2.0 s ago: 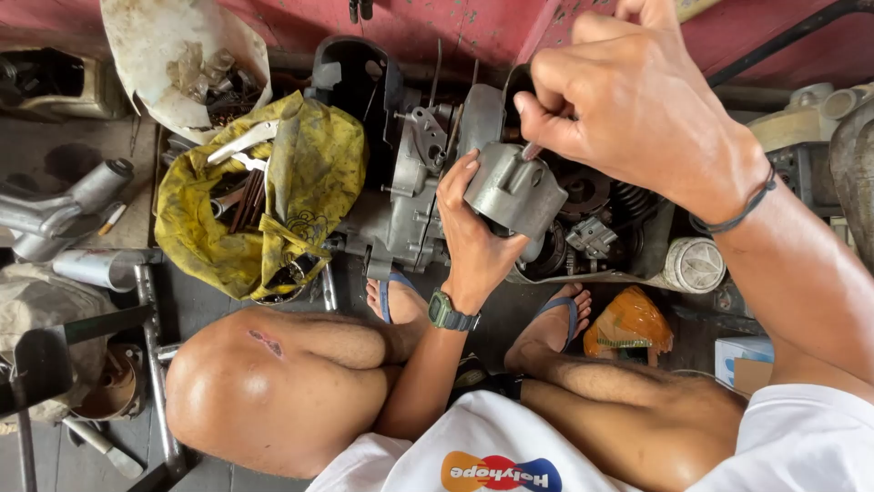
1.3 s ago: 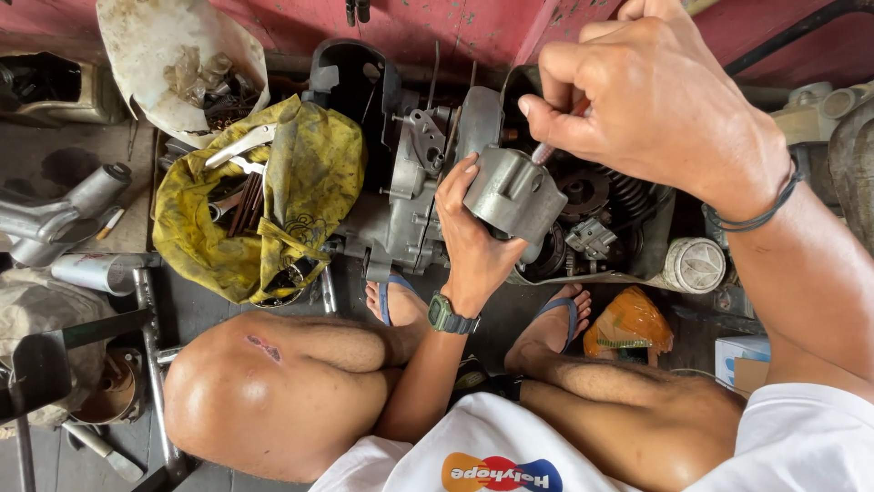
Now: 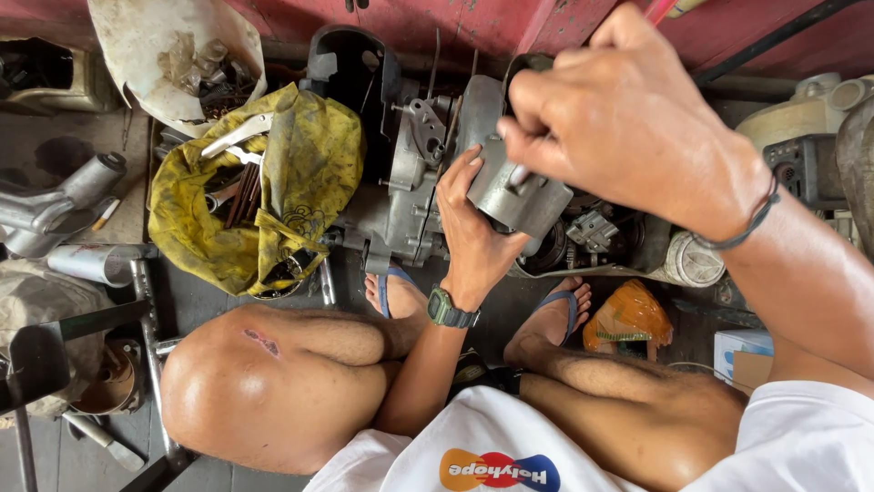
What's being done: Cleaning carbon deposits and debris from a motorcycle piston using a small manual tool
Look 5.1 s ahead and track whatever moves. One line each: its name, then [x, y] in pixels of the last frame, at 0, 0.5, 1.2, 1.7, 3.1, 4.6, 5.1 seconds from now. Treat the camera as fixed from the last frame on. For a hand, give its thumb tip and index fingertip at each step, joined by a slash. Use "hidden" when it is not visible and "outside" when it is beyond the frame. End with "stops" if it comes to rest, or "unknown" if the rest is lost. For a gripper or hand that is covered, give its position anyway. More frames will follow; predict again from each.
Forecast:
pink toothbrush: [587, 93] [600, 91] [600, 95] [609, 87] [608, 98] [595, 81] [601, 64]
right hand: [507, 116]/[552, 127] [509, 126]/[550, 139] [510, 133]/[554, 144] [524, 114]/[568, 131] [518, 140]/[567, 159] [506, 125]/[547, 143] [504, 104]/[545, 124]

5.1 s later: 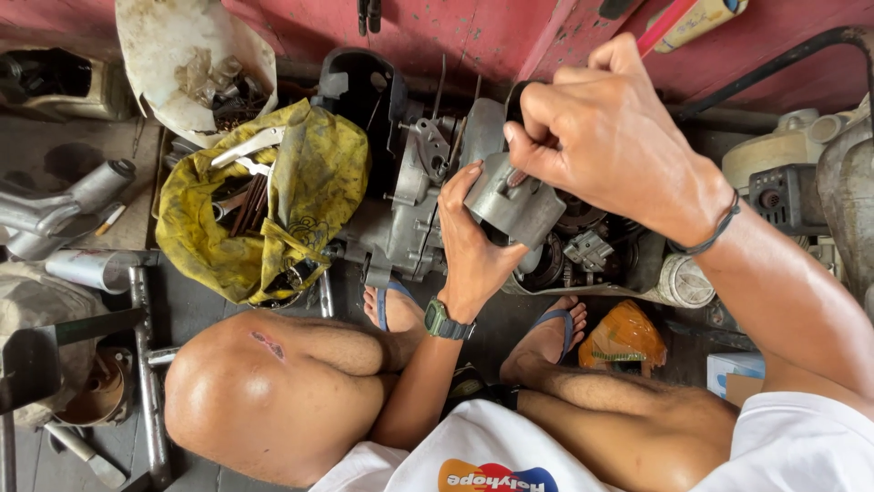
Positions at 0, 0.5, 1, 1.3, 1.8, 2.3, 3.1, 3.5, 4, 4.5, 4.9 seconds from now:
pink toothbrush: [601, 90] [607, 95] [632, 113] [602, 171] [577, 220] [572, 217] [570, 215] [576, 211] [577, 208] [576, 207] [564, 221]
left hand: [540, 225]/[475, 168] [549, 239]/[476, 169] [547, 231]/[467, 175] [553, 230]/[477, 173] [555, 231]/[485, 183] [554, 235]/[480, 184] [548, 233]/[466, 181] stops
right hand: [509, 123]/[548, 143] [513, 131]/[547, 141] [589, 125]/[561, 117] [579, 170]/[548, 128] [558, 219]/[542, 204] [559, 213]/[536, 198] [590, 233]/[522, 189] [603, 229]/[529, 180] [606, 225]/[531, 177] [608, 227]/[526, 177] [595, 251]/[514, 199]

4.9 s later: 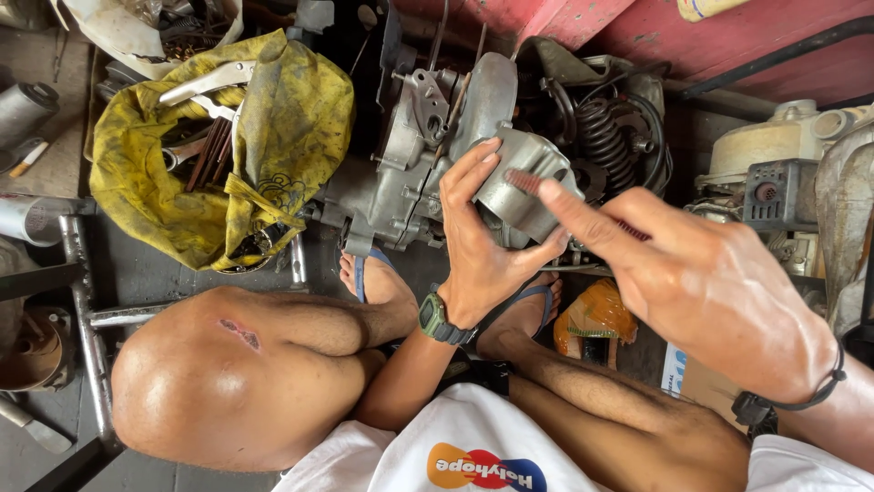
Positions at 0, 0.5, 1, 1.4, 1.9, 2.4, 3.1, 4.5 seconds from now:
pink toothbrush: [602, 216] [621, 194] [613, 201] [610, 207] [606, 208] [615, 196] [596, 221] [603, 209]
right hand: [629, 252]/[548, 186] [638, 225]/[566, 157] [632, 231]/[554, 171] [623, 242]/[548, 182] [623, 243]/[553, 170] [633, 237]/[558, 158] [623, 255]/[544, 189] [634, 242]/[555, 171]

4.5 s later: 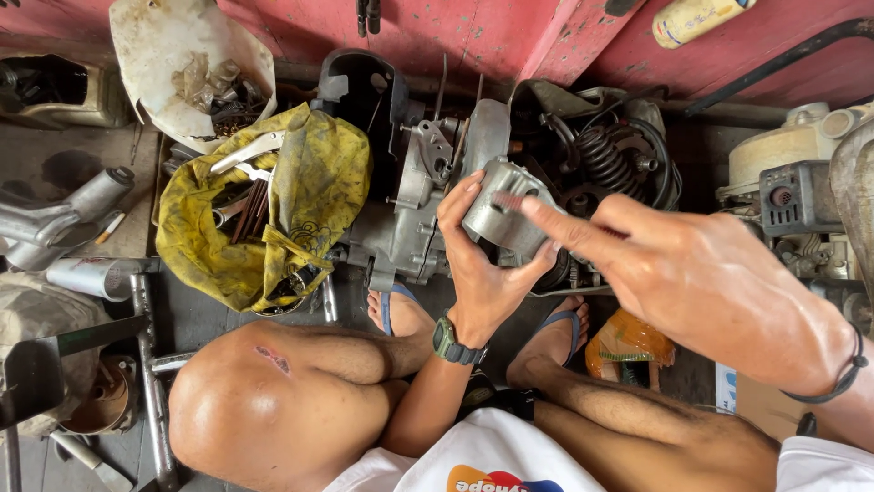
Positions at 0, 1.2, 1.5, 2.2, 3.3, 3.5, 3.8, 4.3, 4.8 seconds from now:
pink toothbrush: [582, 225] [587, 217] [584, 224] [585, 220] [581, 232] [589, 221] [581, 232] [592, 211] [592, 206]
right hand: [617, 252]/[534, 196] [622, 247]/[537, 188] [630, 254]/[555, 207] [622, 246]/[531, 192] [615, 265]/[529, 209] [623, 253]/[532, 190] [617, 268]/[532, 206] [626, 244]/[535, 181] [622, 238]/[535, 169]

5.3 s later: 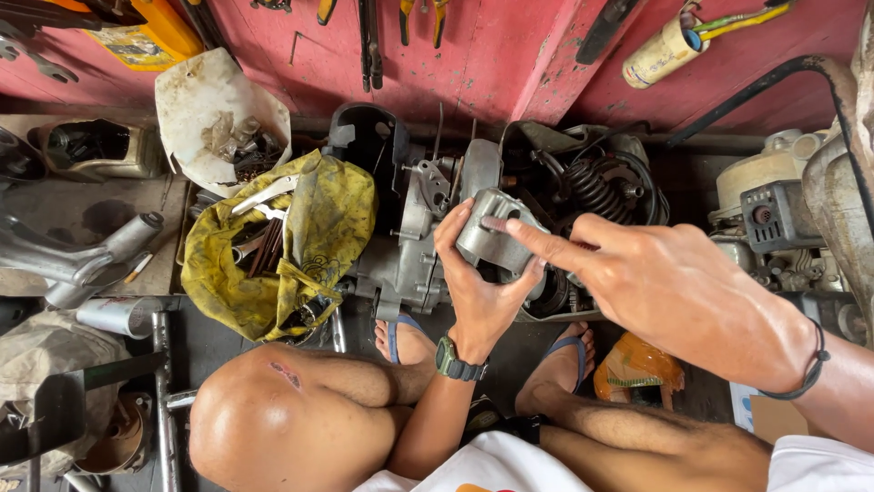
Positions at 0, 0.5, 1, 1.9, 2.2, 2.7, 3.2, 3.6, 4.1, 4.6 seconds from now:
pink toothbrush: [568, 242] [571, 240] [571, 228] [569, 235] [566, 245] [572, 225] [576, 226] [569, 237] [569, 239] [567, 251]
right hand: [600, 273]/[517, 219] [598, 272]/[515, 217] [607, 258]/[520, 200] [609, 266]/[523, 218] [606, 274]/[517, 224] [601, 256]/[520, 199] [606, 255]/[525, 200] [601, 266]/[516, 212] [606, 269]/[516, 216] [605, 274]/[512, 230]

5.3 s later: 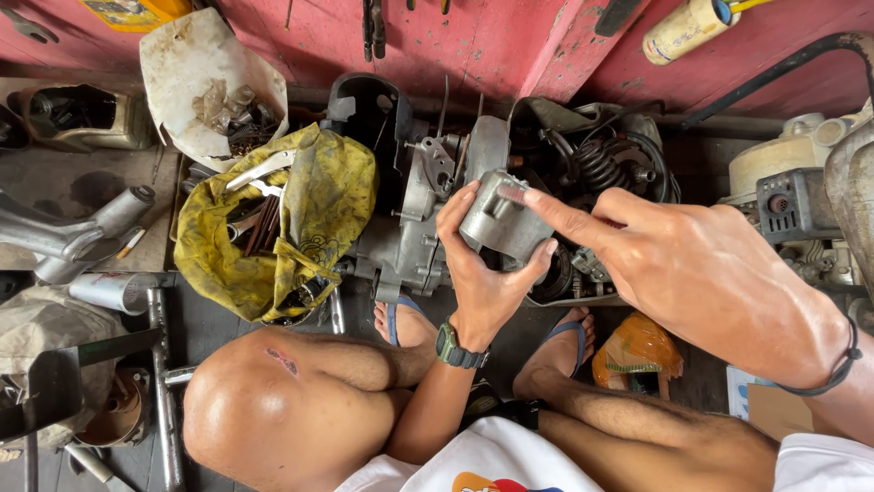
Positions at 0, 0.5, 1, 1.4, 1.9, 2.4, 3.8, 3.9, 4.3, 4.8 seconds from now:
pink toothbrush: [584, 216] [584, 220] [582, 215] [582, 211] [577, 227] [588, 209] [573, 229] [583, 210] [582, 210] [575, 224]
right hand: [621, 248]/[534, 186] [623, 255]/[533, 191] [615, 248]/[529, 189] [613, 244]/[529, 182] [618, 258]/[520, 201] [617, 244]/[531, 182] [611, 260]/[519, 209] [614, 240]/[526, 181] [615, 241]/[523, 181] [612, 253]/[521, 202]

